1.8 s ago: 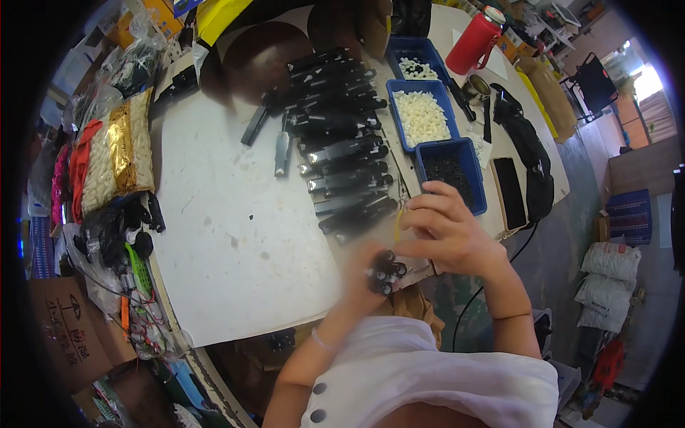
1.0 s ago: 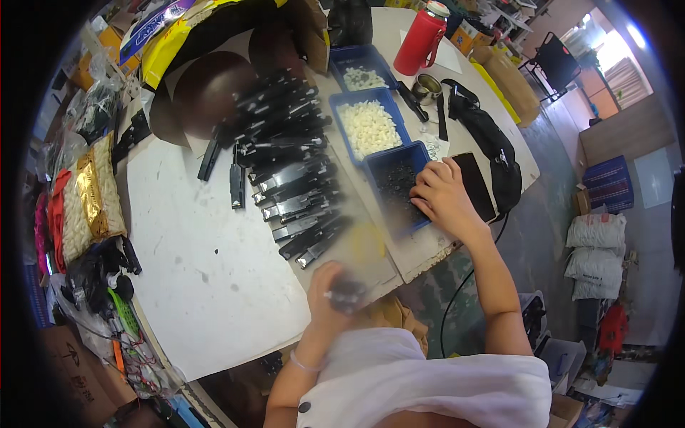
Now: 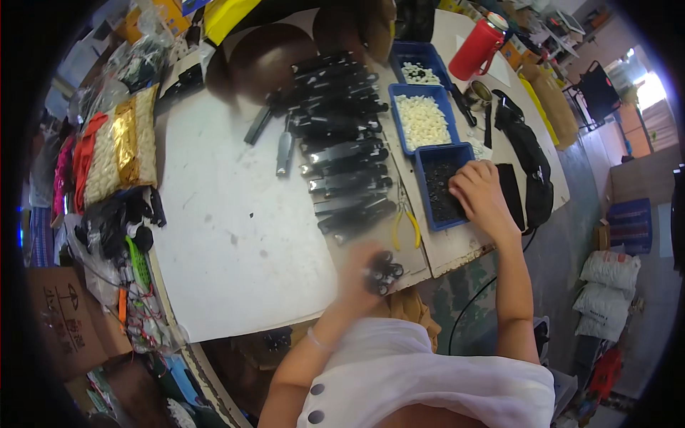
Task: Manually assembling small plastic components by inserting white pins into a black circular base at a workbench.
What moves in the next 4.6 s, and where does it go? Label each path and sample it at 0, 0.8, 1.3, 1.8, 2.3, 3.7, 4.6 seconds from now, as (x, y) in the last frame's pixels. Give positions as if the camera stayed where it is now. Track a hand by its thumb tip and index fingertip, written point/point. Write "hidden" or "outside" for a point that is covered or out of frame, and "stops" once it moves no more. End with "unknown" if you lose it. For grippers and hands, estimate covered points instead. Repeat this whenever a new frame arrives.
right hand: (454, 191)/(455, 186) (414, 274)/(406, 267) (410, 272)/(403, 269) (414, 271)/(407, 269) (414, 271)/(407, 266) (448, 190)/(452, 182) (397, 272)/(400, 266)

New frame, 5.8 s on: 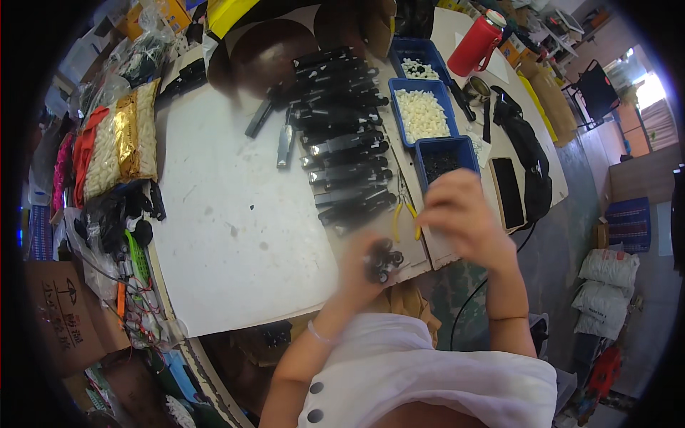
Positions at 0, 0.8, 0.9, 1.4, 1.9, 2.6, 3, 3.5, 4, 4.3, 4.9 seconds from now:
left hand: (398, 268)/(380, 237) (383, 265)/(375, 240) (383, 265)/(375, 240) (400, 264)/(396, 242) (395, 269)/(383, 240) (397, 269)/(380, 238) (392, 270)/(377, 239) (392, 270)/(378, 238) (399, 270)/(385, 239) (399, 272)/(383, 241) (394, 269)/(379, 240)
right hand: (439, 223)/(427, 218) (442, 179)/(444, 173) (443, 177)/(445, 172) (401, 279)/(391, 272) (414, 278)/(400, 277) (433, 128)/(426, 120) (418, 120)/(419, 115) (410, 197)/(410, 189) (407, 256)/(397, 245) (409, 264)/(405, 253) (418, 121)/(419, 118)

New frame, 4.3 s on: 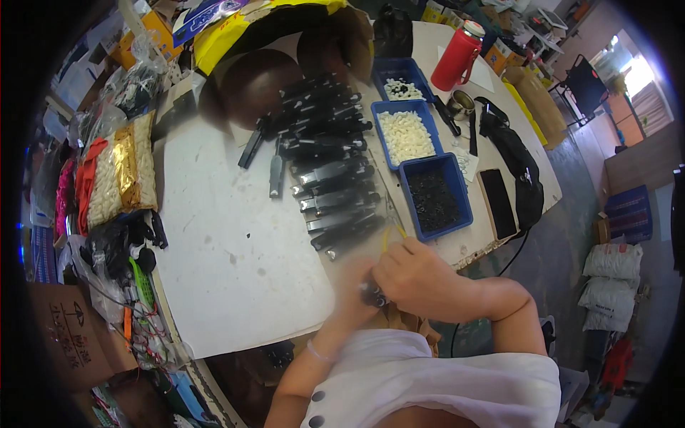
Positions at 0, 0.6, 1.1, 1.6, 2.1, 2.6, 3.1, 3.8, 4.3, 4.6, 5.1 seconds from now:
bundle of black plastic handles: (374, 291) (371, 283) (371, 283) (371, 283) (369, 283) (372, 286) (369, 284) (371, 288) (362, 280) stops
left hand: (393, 289)/(374, 261) (387, 287)/(371, 261) (388, 289)/(370, 261) (390, 290)/(370, 260) (393, 293)/(369, 260) (394, 292)/(371, 262) (392, 290)/(369, 260) (385, 288)/(371, 264) (378, 283)/(360, 257) (380, 282)/(362, 256) (394, 290)/(368, 259)
right hand: (398, 282)/(394, 273) (404, 140)/(405, 137) (408, 222)/(401, 212) (400, 285)/(396, 277) (401, 291)/(390, 277) (399, 296)/(397, 288) (386, 284)/(391, 278) (398, 301)/(401, 296) (399, 139)/(403, 135) (410, 136)/(409, 126) (382, 290)/(374, 285)

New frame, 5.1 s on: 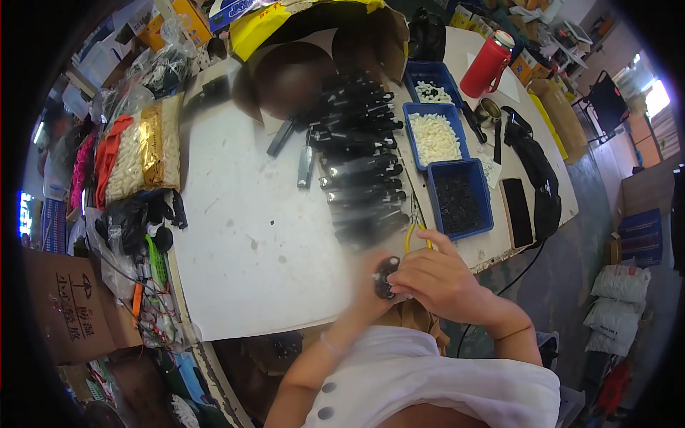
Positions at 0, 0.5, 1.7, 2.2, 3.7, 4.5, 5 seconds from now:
bundle of black plastic handles: (386, 277) (387, 278) (387, 277) (390, 278) (386, 278) (367, 94) (345, 81)
left hand: (412, 288)/(390, 255) (413, 287)/(391, 253) (400, 283)/(386, 253) (405, 286)/(387, 254) (401, 282)/(392, 258) (368, 109)/(360, 71) (347, 125)/(337, 99)
right hand: (404, 285)/(397, 280) (402, 284)/(392, 276) (430, 144)/(431, 138) (425, 207)/(418, 197) (405, 305)/(408, 290) (391, 302)/(391, 299) (543, 420)/outside

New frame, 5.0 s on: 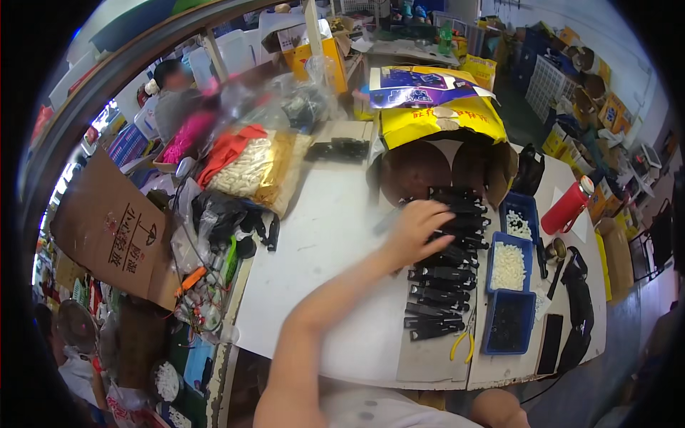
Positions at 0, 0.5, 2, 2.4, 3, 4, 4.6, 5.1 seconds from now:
black plastic handle piece: (273, 233) (277, 223) (333, 214) (361, 153) (351, 145) stops
bundle of black plastic handles: (337, 151) (337, 151) (337, 151) (337, 151) (344, 163) (413, 351) (434, 370) (432, 368)
left hand: (451, 236)/(451, 212) (283, 227)/(275, 229) (340, 230)/(328, 197) (353, 173)/(364, 153) (346, 174)/(353, 159) (414, 355)/(405, 324) (437, 371)/(433, 355) (435, 373)/(433, 352)

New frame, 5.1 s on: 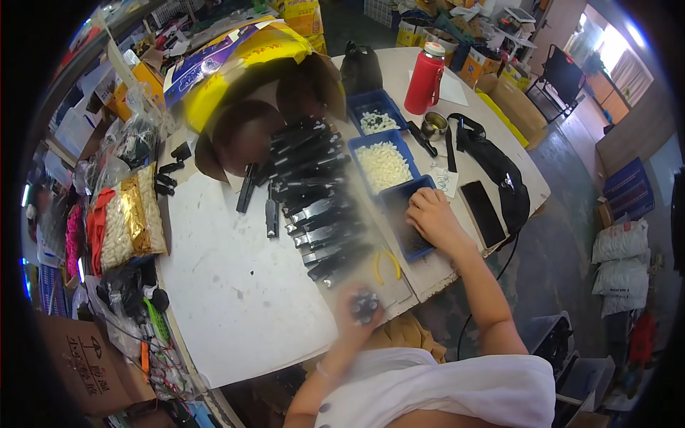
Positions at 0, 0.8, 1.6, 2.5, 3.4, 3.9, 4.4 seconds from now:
right hand: (412, 222)/(412, 217) (374, 291)/(375, 282) (398, 291)/(381, 285) (405, 206)/(407, 203) (381, 304)/(381, 294) (398, 309)/(388, 302) (406, 307)/(390, 302)

